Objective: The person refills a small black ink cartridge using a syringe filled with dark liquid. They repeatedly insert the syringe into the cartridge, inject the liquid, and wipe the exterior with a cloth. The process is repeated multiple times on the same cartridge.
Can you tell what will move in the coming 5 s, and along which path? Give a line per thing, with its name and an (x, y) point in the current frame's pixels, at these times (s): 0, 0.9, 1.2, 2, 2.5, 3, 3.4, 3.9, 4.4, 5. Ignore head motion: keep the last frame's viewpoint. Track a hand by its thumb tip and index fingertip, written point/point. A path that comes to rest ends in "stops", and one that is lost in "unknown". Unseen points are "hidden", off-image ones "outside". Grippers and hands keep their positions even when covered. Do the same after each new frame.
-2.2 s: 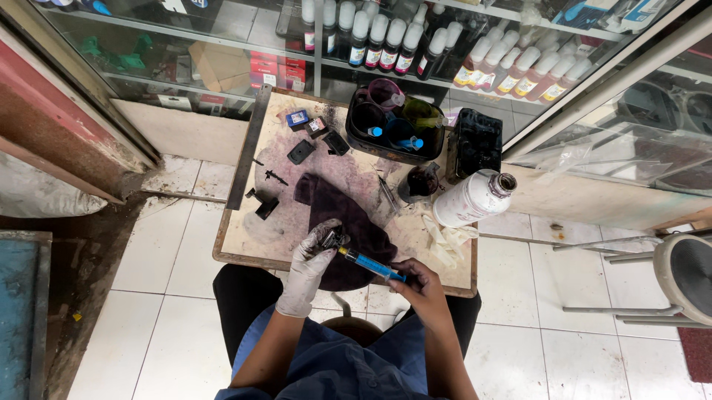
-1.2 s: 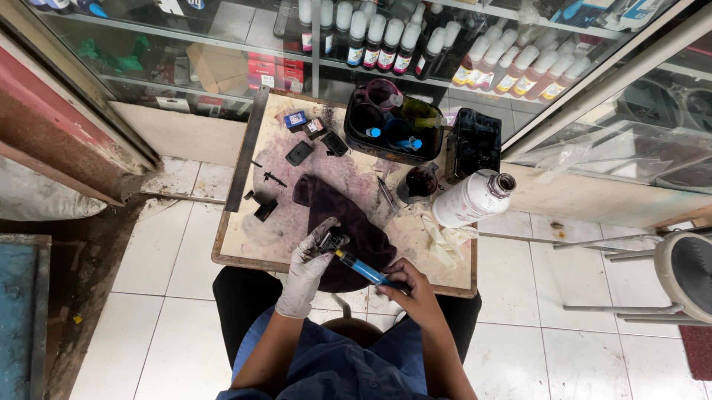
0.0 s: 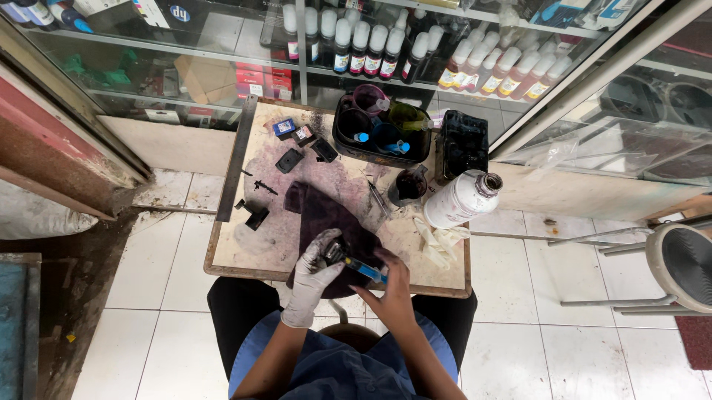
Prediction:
blue syringe with yellow tip: (366, 270) (395, 260) (427, 213) (418, 201) (360, 204) stops
black ink cartridge in refill clip: (333, 252) (305, 242) (309, 250) (307, 255) (296, 249) (257, 169) (266, 148) (262, 151) (263, 158) (263, 158)
left hand: (343, 264)/(333, 237) (299, 253)/(303, 234) (304, 259)/(305, 244) (296, 260)/(300, 245) (304, 252)/(299, 231) (281, 173)/(249, 146) (275, 152)/(251, 123) (274, 144)/(249, 121) (290, 214)/(281, 194) (297, 172)/(281, 161)
right hand: (353, 286)/(376, 255) (389, 268)/(396, 246) (445, 207)/(425, 206) (432, 200)/(428, 203) (361, 231)/(362, 217) (380, 284)/(377, 277) (389, 296)/(382, 290) (387, 300)/(381, 295) (381, 290)/(376, 285) (382, 295)/(375, 291)

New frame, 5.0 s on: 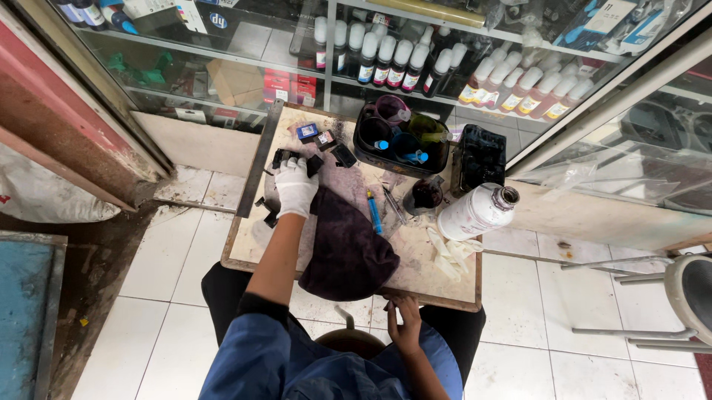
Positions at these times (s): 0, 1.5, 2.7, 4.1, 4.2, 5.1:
small black ink cartridge: (314, 164) (337, 261) hidden (324, 259) (332, 257) (327, 254)
dark purple cloth: (347, 247) (347, 247) (337, 228) (354, 245) stops
left hand: (317, 176)/(303, 164) (349, 262)/(340, 245) (346, 264)/(342, 249) (336, 261)/(328, 248) (344, 260)/(333, 245) (317, 262)/(321, 250)
right hand: (392, 302)/(385, 298) (394, 258)/(409, 252) (346, 268)/(350, 266) (396, 260)/(393, 252) (378, 265)/(379, 255) (393, 255)/(389, 247)

